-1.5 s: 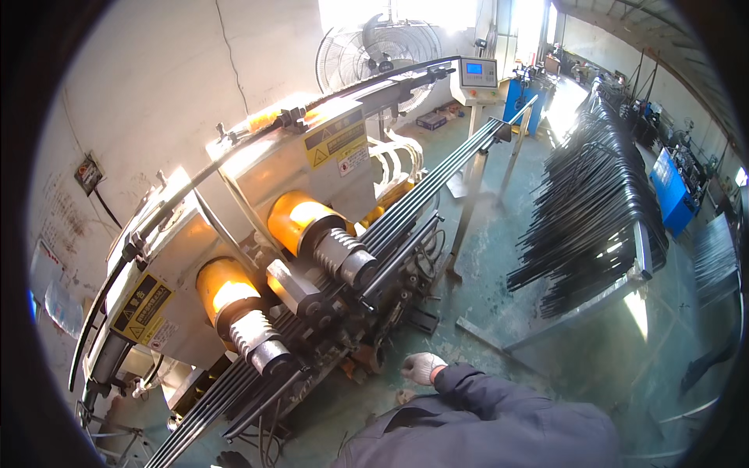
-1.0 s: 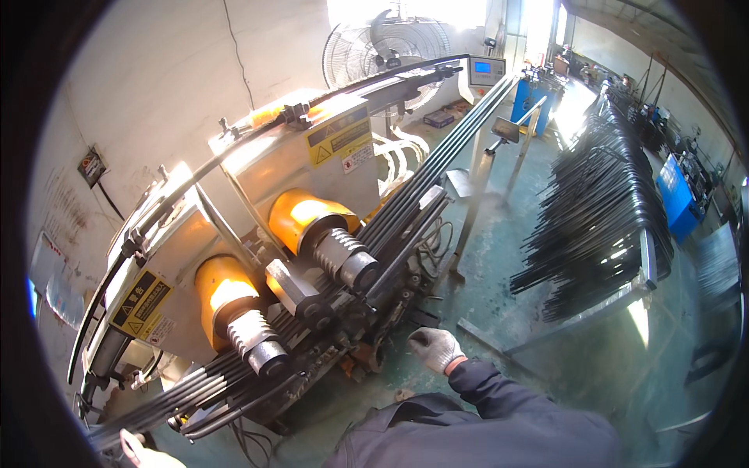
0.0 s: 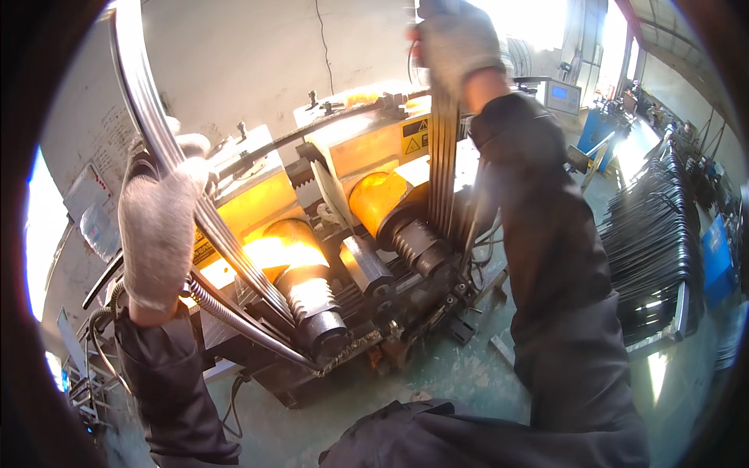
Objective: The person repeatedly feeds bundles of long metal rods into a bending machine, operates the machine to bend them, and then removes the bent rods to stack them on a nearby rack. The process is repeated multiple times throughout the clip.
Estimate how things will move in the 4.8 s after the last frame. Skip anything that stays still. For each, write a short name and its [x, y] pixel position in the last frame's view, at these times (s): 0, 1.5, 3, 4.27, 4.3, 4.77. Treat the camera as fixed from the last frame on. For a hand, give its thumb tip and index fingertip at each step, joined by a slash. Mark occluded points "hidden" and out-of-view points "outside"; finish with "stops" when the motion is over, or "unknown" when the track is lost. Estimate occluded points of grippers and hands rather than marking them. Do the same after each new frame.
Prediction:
bundle of long metal rods: [360, 309] [356, 304] [361, 310] outside outside hidden
left hand: [191, 169]/[199, 160] [195, 145]/[196, 131] [195, 199]/[195, 176] unknown
right hand: [419, 14]/[422, 18] [396, 10]/[401, 17] [393, 287]/[384, 265] outside outside unknown

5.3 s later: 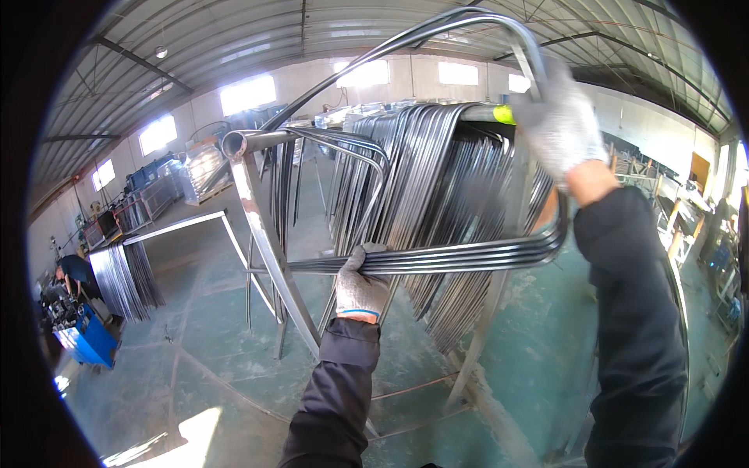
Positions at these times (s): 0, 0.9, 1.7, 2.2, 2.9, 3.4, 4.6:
bundle of long metal rods: hidden hidden hidden [682, 376] [651, 451] hidden hidden
left hand: [361, 249]/[358, 248] [412, 376]/[417, 369] [672, 396]/[673, 394] [681, 414]/[686, 409] [663, 434]/[661, 443] unknown
right hand: [522, 89]/[534, 60] [499, 396]/[505, 376] [651, 452]/[659, 456] [657, 453]/[657, 454] unknown

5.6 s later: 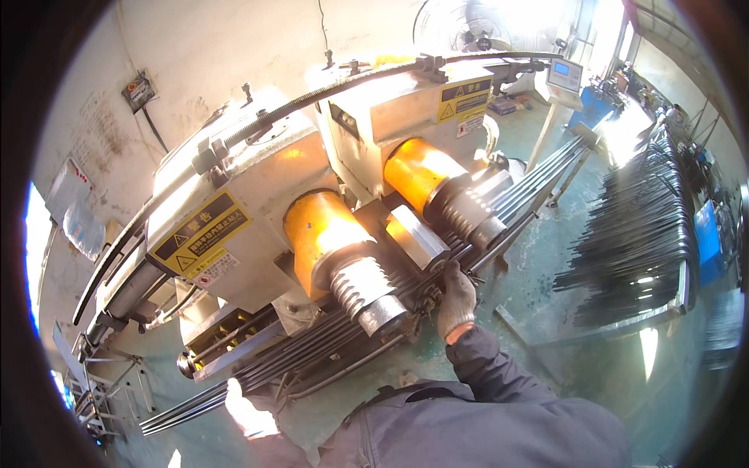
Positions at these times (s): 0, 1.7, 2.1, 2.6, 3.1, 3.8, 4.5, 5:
bundle of long metal rods: [415, 284] [385, 306] [420, 272] [420, 272] [420, 272] [417, 274] [426, 283] [420, 281]
left hand: [226, 379]/[233, 366] [146, 424]/[151, 416] [208, 428]/[212, 422] [296, 414]/[293, 405] [312, 407]/[303, 404] [207, 398]/[220, 386] [102, 265]/[104, 248] [239, 128]/[228, 109]
right hand: [458, 261]/[441, 273] [441, 387]/[446, 393] [419, 364]/[426, 368] [458, 337]/[464, 339] [460, 368]/[465, 367] [460, 264]/[448, 270] [428, 241]/[422, 234] [426, 239]/[418, 230]

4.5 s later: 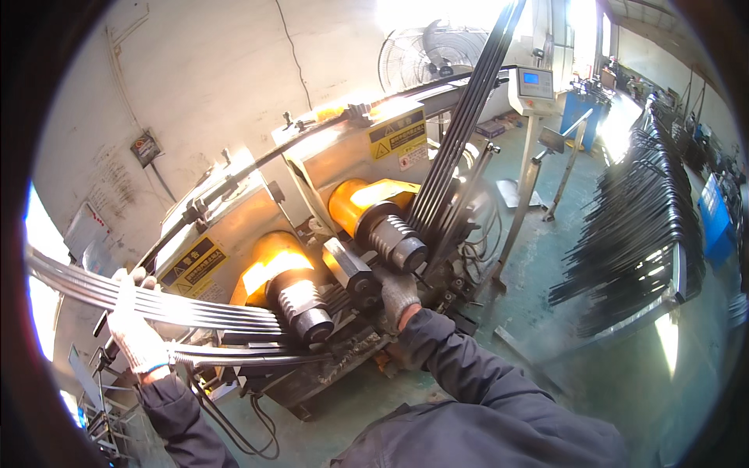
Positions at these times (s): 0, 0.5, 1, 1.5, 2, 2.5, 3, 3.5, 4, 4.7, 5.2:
bundle of long metal rods: [349, 297] [346, 296] [344, 296] [343, 297] [342, 295] [344, 302] [345, 299] [351, 289] [379, 330] outside hidden
left hand: [123, 278]/[125, 270] [193, 197]/[190, 185] [194, 205]/[196, 198] [195, 204]/[194, 192] [180, 168]/[179, 168] [192, 229]/[193, 217] [188, 231]/[191, 223] [185, 233]/[187, 225] [194, 306]/[188, 285] unknown
right hand: [375, 266]/[374, 261] [372, 264]/[366, 257] [371, 261]/[370, 257] [371, 256]/[370, 253] [369, 263]/[364, 264] [373, 268]/[371, 266] [373, 269]/[370, 269] [371, 267]/[365, 269] [397, 287]/[390, 284] [357, 452]/[342, 444] unknown

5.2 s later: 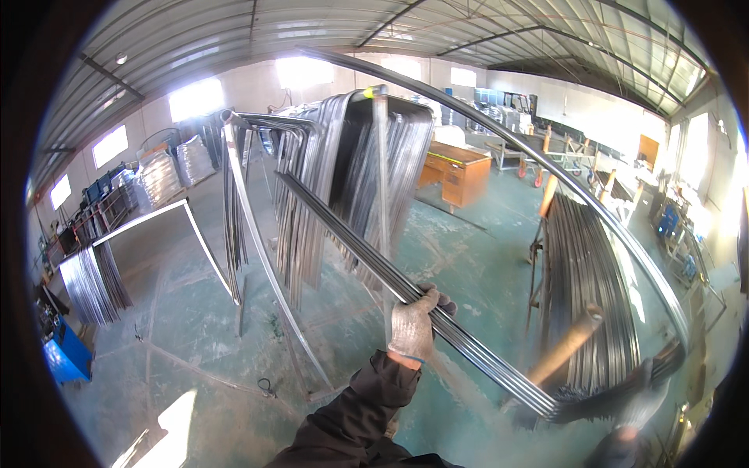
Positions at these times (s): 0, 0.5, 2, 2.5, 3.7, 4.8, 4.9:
bundle of long metal rods: [614, 400] [460, 147] hidden hidden hidden hidden hidden
bundle of long metal rods: hidden hidden hidden hidden [624, 303] [615, 370] [621, 378]
left hand: [435, 293]/[434, 289] [306, 198]/[309, 198] [574, 305]/[576, 300] [596, 310]/[598, 307] [623, 346]/[625, 341] [624, 363]/[625, 366] [630, 372]/[631, 374]
right hand: [651, 359]/[647, 367] [470, 107]/[476, 109] [584, 403]/[591, 403] [624, 388]/[636, 387] [623, 380]/[626, 383] outside outside

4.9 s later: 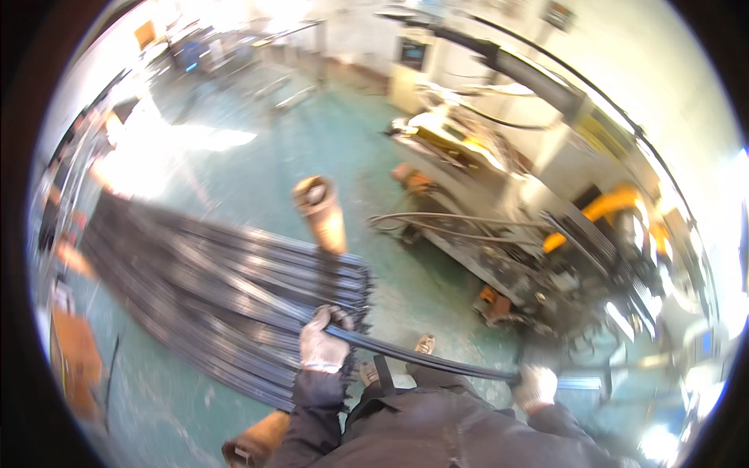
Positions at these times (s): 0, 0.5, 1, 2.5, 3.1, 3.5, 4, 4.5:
bundle of long metal rods: [328, 328] [500, 300] [591, 265] [606, 274] [597, 289] [587, 244] [559, 233] [578, 294]
left hand: [322, 307]/[325, 308] [401, 200]/[397, 184] [507, 147]/[498, 141] [516, 167]/[519, 177] [501, 173]/[505, 180] [457, 134]/[462, 136] [370, 91]/[375, 92] [358, 89]/[357, 88]
right hand: [519, 383]/[525, 381] [608, 357]/[617, 353] [631, 329]/[627, 323] [619, 289]/[611, 283] [591, 319]/[588, 319] [557, 336]/[548, 342] [518, 357]/[514, 364] [523, 366]/[515, 374]

